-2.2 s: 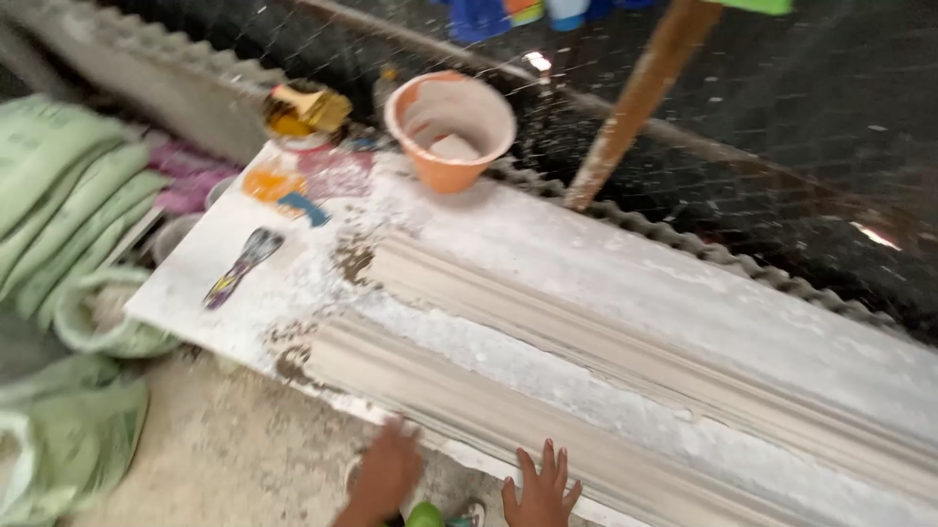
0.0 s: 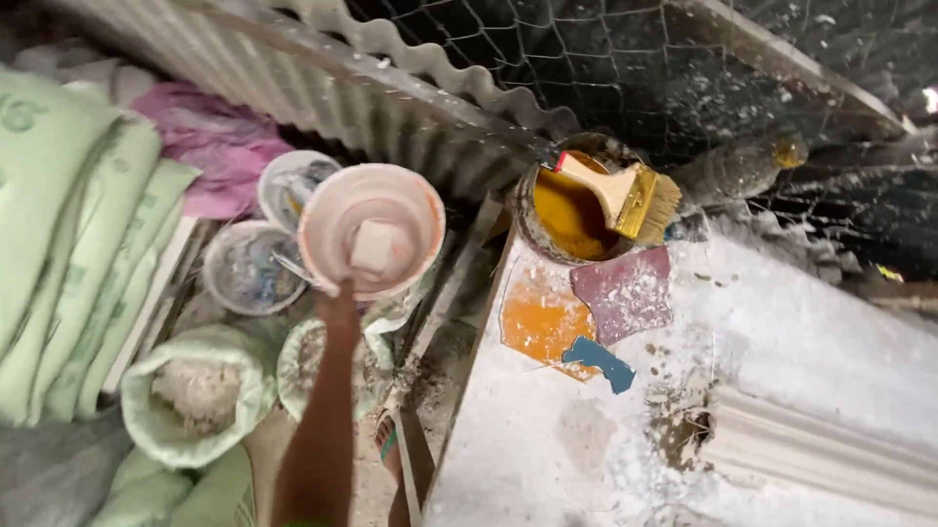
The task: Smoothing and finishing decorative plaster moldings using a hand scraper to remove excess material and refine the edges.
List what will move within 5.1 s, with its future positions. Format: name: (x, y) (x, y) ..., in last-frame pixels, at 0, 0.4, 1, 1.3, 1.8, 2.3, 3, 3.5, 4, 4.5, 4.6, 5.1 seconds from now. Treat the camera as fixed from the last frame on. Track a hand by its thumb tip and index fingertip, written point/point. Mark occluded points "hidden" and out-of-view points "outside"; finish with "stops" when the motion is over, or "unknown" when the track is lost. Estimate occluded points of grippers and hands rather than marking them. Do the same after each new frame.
orange plaster-coated bucket: (371, 233) (383, 233) (390, 241) stops
metal scraper with purple and yellow handle: (300, 272) (328, 290) (334, 366) outside outside outside outside outside hidden hidden hidden outside
left hand: (348, 251)/(337, 268) (357, 282)/(359, 305) (334, 377)/(322, 371) outside outside outside outside outside outside outside outside outside

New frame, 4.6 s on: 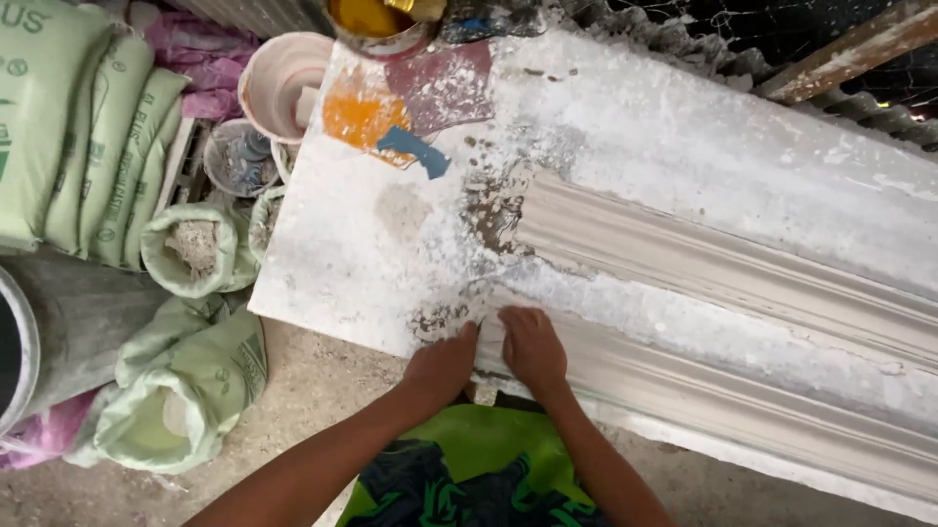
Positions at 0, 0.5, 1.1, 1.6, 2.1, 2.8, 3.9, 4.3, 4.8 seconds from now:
metal scraper with purple and yellow handle: hidden (452, 346) (465, 351) (443, 351) (479, 320) (500, 252) (504, 235) (511, 244) (508, 230)
left hand: (467, 367)/(468, 350) (485, 328)/(476, 331) (463, 381)/(460, 348) (473, 345)/(476, 313) (467, 364)/(472, 331) (492, 286)/(495, 257) (502, 260)/(503, 250) (495, 271)/(501, 249) (505, 257)/(509, 246)
right hand: (511, 330)/(501, 318) (509, 327)/(502, 313) (512, 330)/(501, 316) (509, 326)/(504, 312) (509, 334)/(503, 313) (560, 239)/(553, 222) (515, 191)/(523, 203) (512, 177)/(516, 201) (512, 183)/(512, 199)

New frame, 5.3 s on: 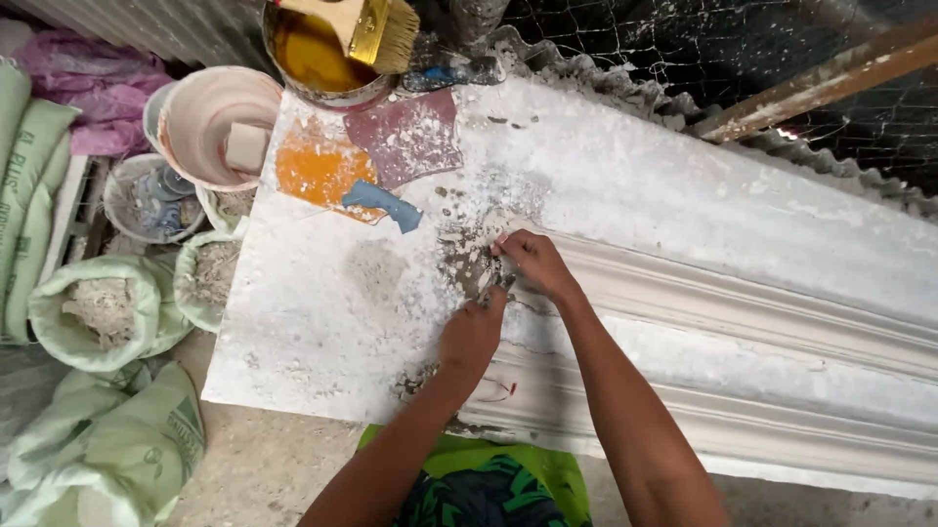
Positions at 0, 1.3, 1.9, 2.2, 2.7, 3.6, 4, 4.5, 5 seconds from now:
metal scraper with purple and yellow handle: (497, 290) (494, 285) (506, 275) (505, 272) (495, 283) (495, 273) (486, 274) (488, 268) (495, 265)
left hand: (488, 313)/(490, 291) (492, 320)/(491, 305) (504, 306)/(505, 293) (507, 300)/(504, 287) (489, 321)/(489, 294) (490, 308)/(491, 289) (479, 308)/(482, 292) (482, 298)/(487, 283) (499, 291)/(499, 287)
right hand: (497, 236)/(494, 255) (510, 246)/(490, 252) (514, 249)/(491, 252) (513, 247)/(487, 251) (507, 242)/(501, 252) (517, 238)/(505, 245) (512, 242)/(504, 253) (517, 248)/(517, 248) (520, 242)/(515, 239)

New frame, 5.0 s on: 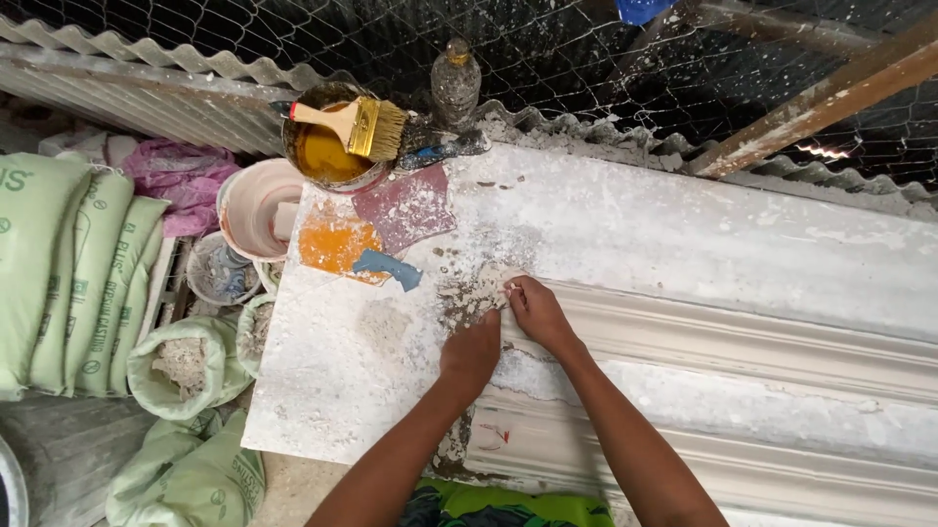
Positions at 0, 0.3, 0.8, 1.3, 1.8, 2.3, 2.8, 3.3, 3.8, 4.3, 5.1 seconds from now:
metal scraper with purple and yellow handle: (484, 313) (487, 311) (492, 307) (485, 317) (490, 310) (497, 306) (477, 342) (484, 323) (483, 315) (484, 308) (502, 299)
left hand: (486, 338)/(487, 334) (485, 334)/(488, 330) (484, 345)/(486, 326) (489, 330)/(483, 312) (481, 342)/(484, 326) (488, 329)/(489, 323) (493, 323)/(485, 299) (482, 351)/(475, 319) (485, 318)/(470, 301) (480, 294)/(481, 274) (490, 321)/(499, 304)
right hand: (508, 289)/(506, 286) (510, 291)/(508, 285) (513, 294)/(507, 285) (511, 293)/(507, 288) (513, 293)/(504, 285) (513, 291)/(510, 287) (512, 293)/(507, 288) (511, 292)/(510, 291) (510, 293)/(511, 291) (526, 303)/(524, 306) (518, 310)/(514, 309)

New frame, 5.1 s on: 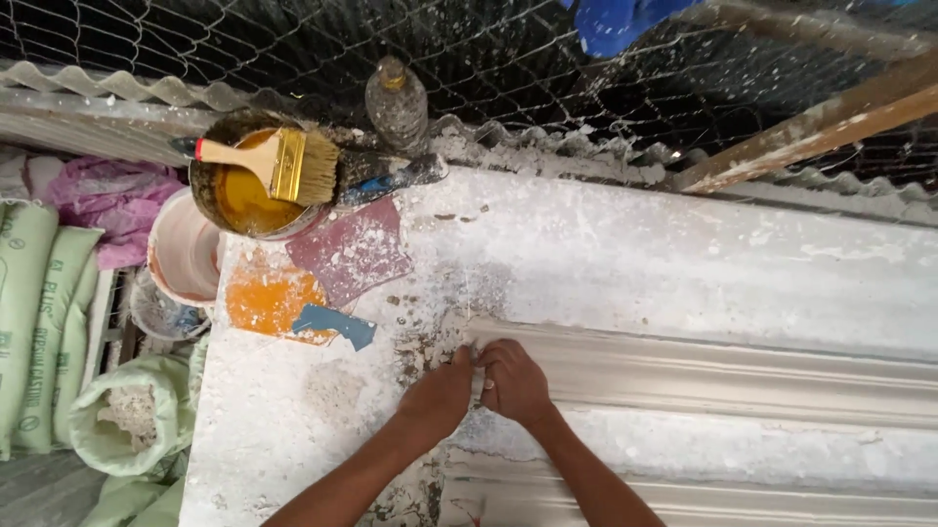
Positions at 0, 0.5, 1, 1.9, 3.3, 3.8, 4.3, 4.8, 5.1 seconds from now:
metal scraper with purple and yellow handle: (469, 359) (436, 366) (443, 347) (470, 333) (446, 311) (459, 417) outside outside outside
left hand: (455, 388)/(466, 363) (452, 370)/(452, 347) (438, 362)/(445, 337) (483, 351)/(469, 314) (418, 341)/(448, 292) (462, 432)/(456, 449) outside outside outside
right hand: (487, 374)/(483, 371) (482, 370)/(484, 368) (487, 369)/(492, 367) (503, 353)/(496, 358) (532, 463)/(534, 426) (536, 490)/(525, 500) outside outside outside

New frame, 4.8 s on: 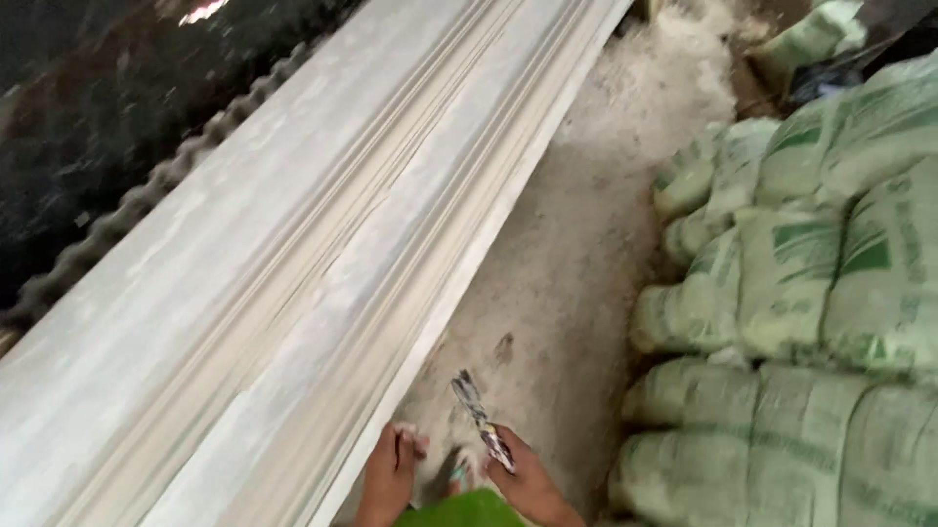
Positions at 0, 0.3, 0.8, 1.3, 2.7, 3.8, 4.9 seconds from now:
metal scraper with purple and yellow handle: (481, 419) (569, 312) (655, 181) (704, 38) outside outside outside
left hand: (406, 432)/(413, 444) (477, 335)/(484, 345) (579, 88)/(587, 88) (641, 42)/(637, 52) outside outside outside
right hand: (487, 453)/(483, 429) (572, 329)/(567, 329) (648, 198)/(645, 204) (708, 50)/(709, 49) outside outside outside

